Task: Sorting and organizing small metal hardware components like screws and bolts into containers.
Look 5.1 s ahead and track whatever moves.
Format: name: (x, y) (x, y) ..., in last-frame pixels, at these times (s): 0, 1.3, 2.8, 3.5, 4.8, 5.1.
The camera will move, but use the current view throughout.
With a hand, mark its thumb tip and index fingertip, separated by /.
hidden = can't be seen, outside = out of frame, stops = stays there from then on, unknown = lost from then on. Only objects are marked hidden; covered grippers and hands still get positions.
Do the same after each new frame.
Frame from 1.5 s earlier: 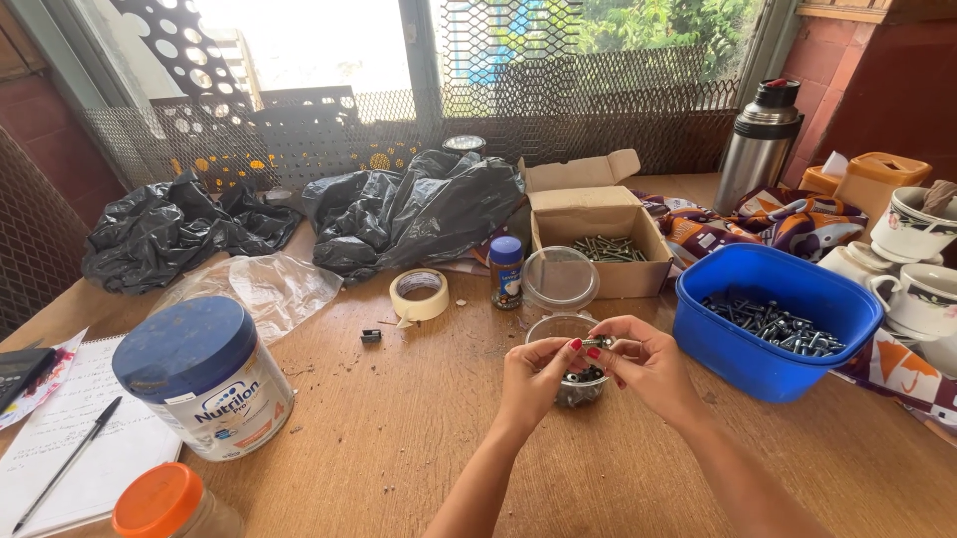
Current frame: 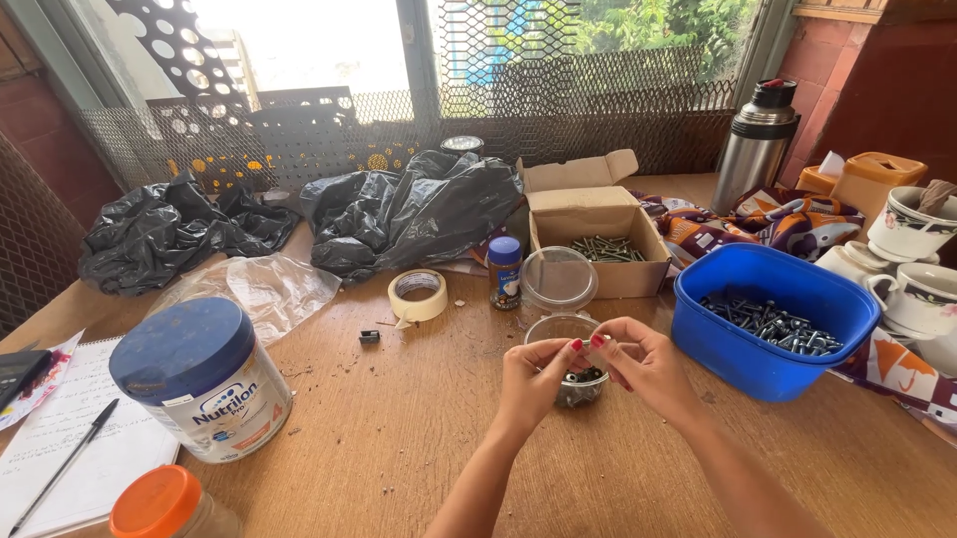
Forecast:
right hand: (597, 339)/(592, 343) (597, 336)/(598, 366) (594, 352)/(596, 342) (591, 351)/(594, 337) (599, 331)/(614, 389) (590, 354)/(592, 339)

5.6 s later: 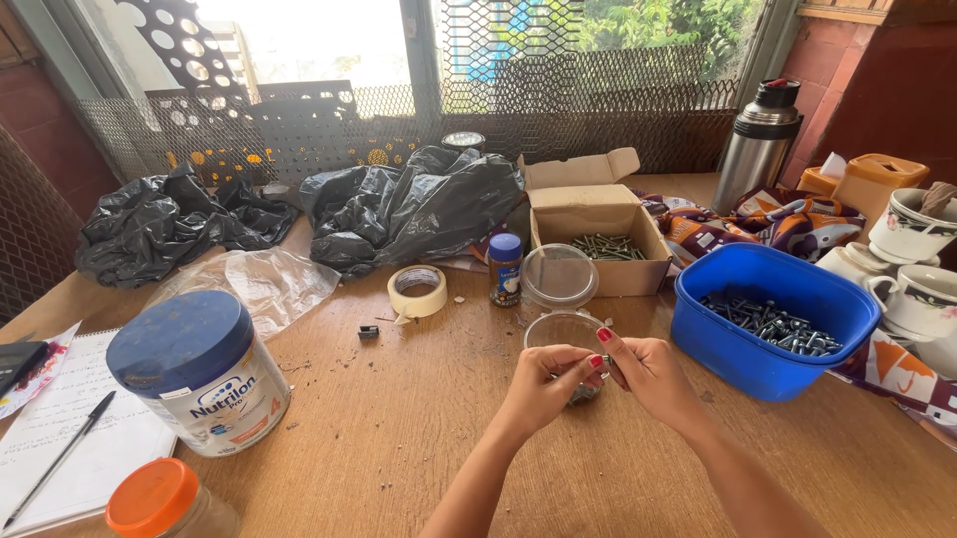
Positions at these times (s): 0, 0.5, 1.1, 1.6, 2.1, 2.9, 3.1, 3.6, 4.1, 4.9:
silver hex bolt: (603, 360) (592, 340) (583, 343) (586, 346) stops
left hand: (598, 361)/(606, 363) (584, 342)/(581, 325) (591, 353)/(585, 335) stops
right hand: (602, 329)/(623, 388) (605, 329)/(601, 363) (599, 333)/(599, 368) (604, 327)/(601, 377) (597, 349)/(595, 335) (597, 347)/(593, 338) (599, 353)/(596, 337) (599, 335)/(589, 352) (609, 326)/(598, 357) (604, 342)/(594, 341)

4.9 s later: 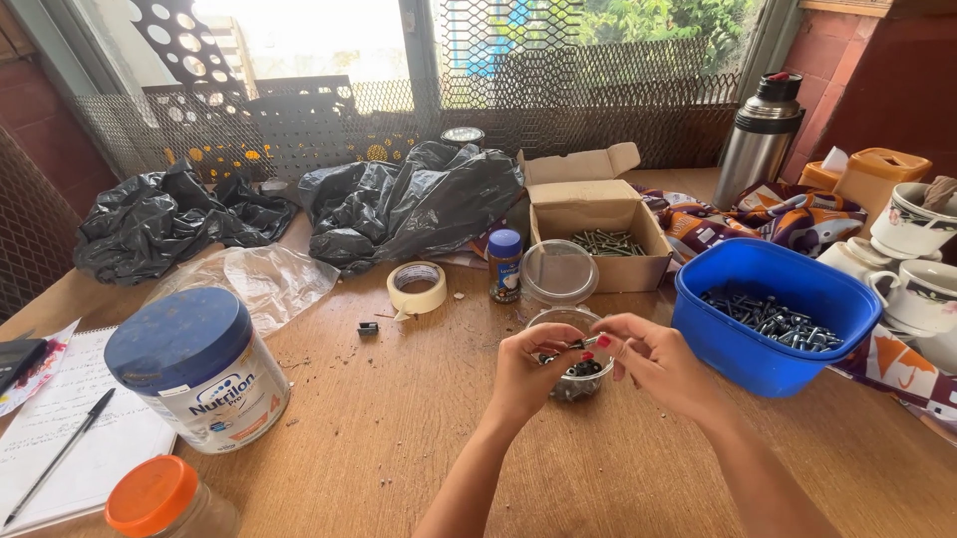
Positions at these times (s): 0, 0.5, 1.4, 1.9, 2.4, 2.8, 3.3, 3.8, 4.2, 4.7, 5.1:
silver hex bolt: (592, 342) (599, 340) (596, 345) (599, 338) (593, 343) (597, 343) (628, 302) (670, 280) (640, 248) hidden hidden
small metal nut: (579, 344) (580, 343) (581, 347) (581, 341) (582, 342) (583, 340) (565, 324) hidden hidden hidden hidden
left hand: (591, 356)/(582, 336) (590, 355)/(584, 333) (590, 359)/(591, 340) (589, 353)/(585, 330) (592, 349)/(587, 331) (594, 350)/(587, 330) (576, 335)/(565, 320) (577, 361)/(579, 348) (584, 360)/(584, 354) stops
right hand: (605, 339)/(595, 338) (610, 343)/(597, 327) (611, 329)/(616, 373) (609, 342)/(602, 333) (605, 339)/(600, 361) (607, 326)/(594, 362) (638, 302)/(633, 310) (681, 285)/(674, 293) (645, 252)/(643, 260) (710, 245)/(718, 244) (751, 312)/(759, 313)

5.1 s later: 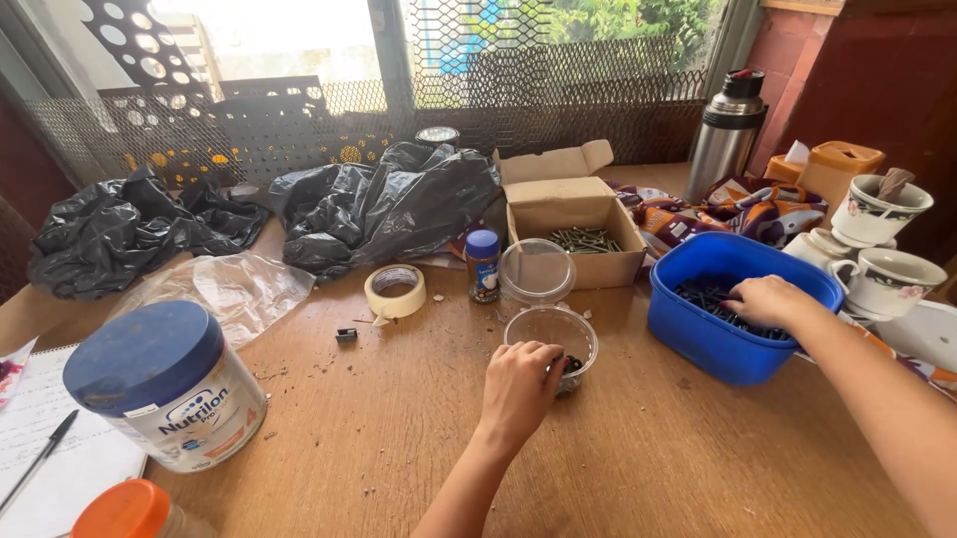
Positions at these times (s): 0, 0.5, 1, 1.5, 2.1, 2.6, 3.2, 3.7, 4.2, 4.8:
silver hex bolt: hidden hidden (637, 293) (553, 331) (566, 325) (564, 331) (572, 333) (574, 338) (569, 336) (570, 329)
left hand: (560, 360)/(561, 359) (561, 359)/(561, 356) (571, 348)/(569, 349) (556, 340)/(555, 334) (560, 336)/(554, 327) (554, 334)/(551, 327) (560, 336)/(557, 327) (566, 342)/(564, 333) (561, 339)/(558, 333) (558, 332)/(556, 329)
right hand: (723, 302)/(730, 303) (731, 303)/(737, 306) (650, 278)/(644, 283) (556, 330)/(548, 314) (585, 337)/(582, 315) (577, 346)/(574, 326) (580, 347)/(580, 323) (583, 320)/(581, 358) (578, 330)/(574, 331) (576, 343)/(577, 323)

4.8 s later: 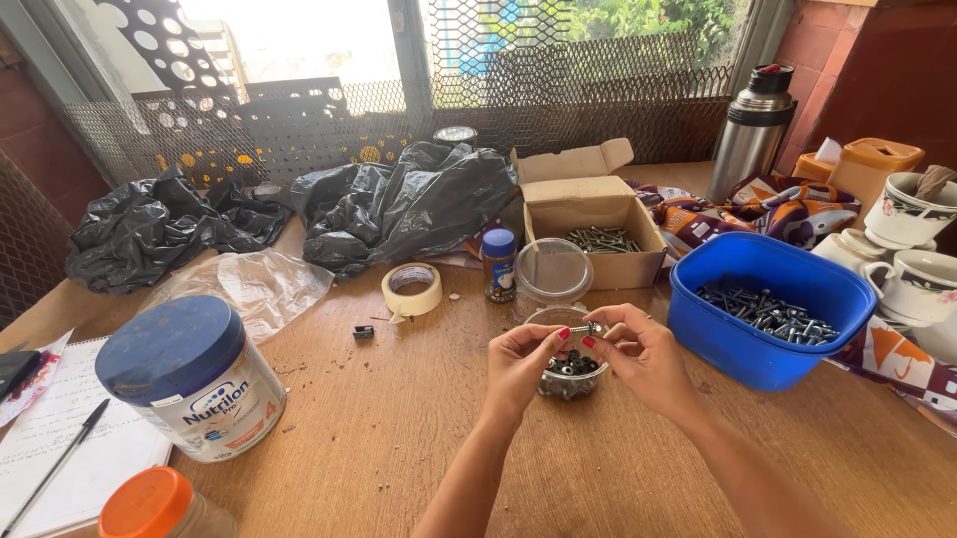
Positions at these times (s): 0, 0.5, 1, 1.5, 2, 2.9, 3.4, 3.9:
left hand: (573, 331)/(570, 328) (574, 336)/(571, 329) (576, 338)/(574, 333) (591, 347)/(588, 338) (580, 339)/(578, 332) (592, 347)/(590, 337) (579, 337)/(577, 332) (589, 344)/(586, 337)
right hand: (591, 344)/(592, 323) (594, 337)/(589, 333) (586, 350)/(591, 325) (600, 319)/(609, 369) (591, 338)/(591, 337) (600, 323)/(606, 368) (591, 346)/(593, 328) (600, 315)/(599, 363)

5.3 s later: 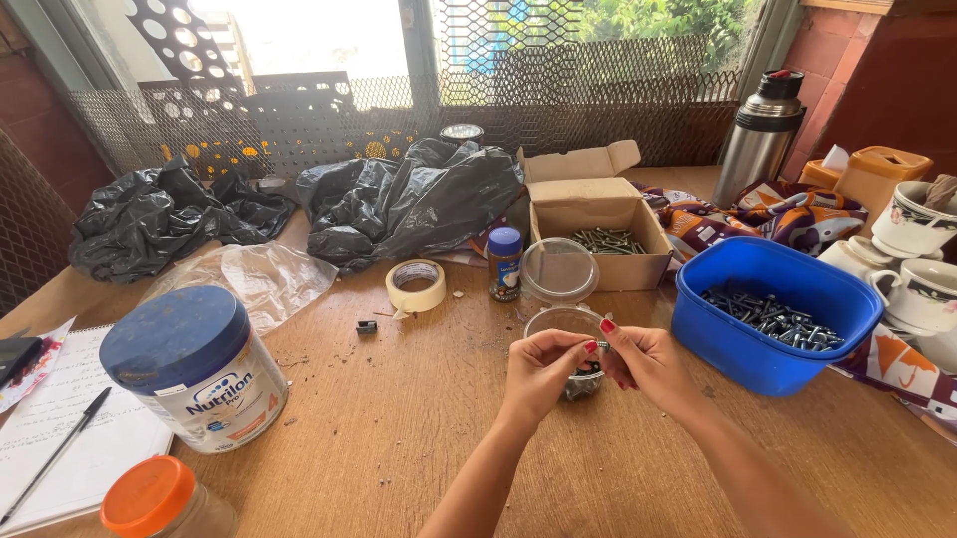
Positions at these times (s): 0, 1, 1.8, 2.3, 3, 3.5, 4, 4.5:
right hand: (603, 323)/(601, 369) (599, 328)/(594, 360) (600, 323)/(609, 367) (603, 322)/(597, 362) (604, 327)/(601, 365) (597, 344)/(594, 332) (604, 324)/(599, 366) (599, 341)/(591, 332)

